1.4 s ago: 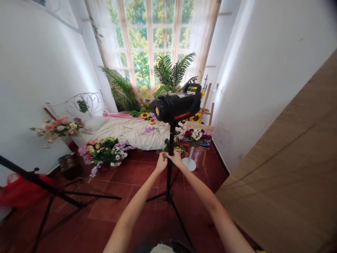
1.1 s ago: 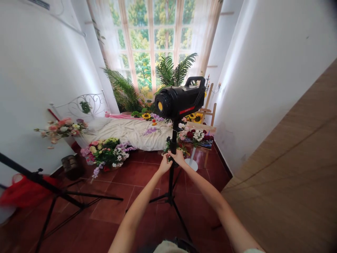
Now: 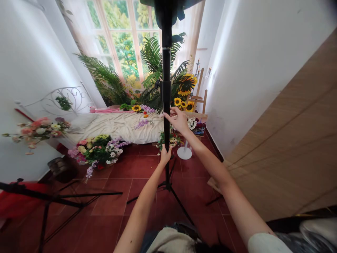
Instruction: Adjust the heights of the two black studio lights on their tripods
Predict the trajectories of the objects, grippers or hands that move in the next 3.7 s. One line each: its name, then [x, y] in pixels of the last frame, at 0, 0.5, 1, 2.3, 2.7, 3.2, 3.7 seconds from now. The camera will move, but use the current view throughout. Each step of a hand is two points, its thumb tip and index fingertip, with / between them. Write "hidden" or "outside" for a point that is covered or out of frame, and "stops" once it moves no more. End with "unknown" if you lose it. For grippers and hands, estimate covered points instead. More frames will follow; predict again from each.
right hand: [165, 116]/[167, 112] [171, 161]/[173, 158] [172, 158]/[173, 157] unknown

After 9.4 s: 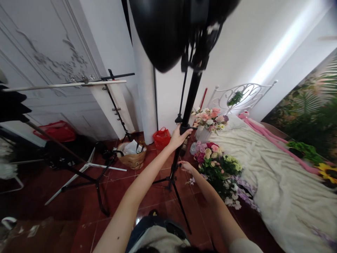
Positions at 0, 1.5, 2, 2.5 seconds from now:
black dome reflector studio light on tripod: [184, 126] [178, 145] [178, 147] [178, 148]
left hand: [191, 130]/[187, 128] [185, 158]/[181, 160] [184, 159]/[181, 161] [182, 161]/[180, 160]

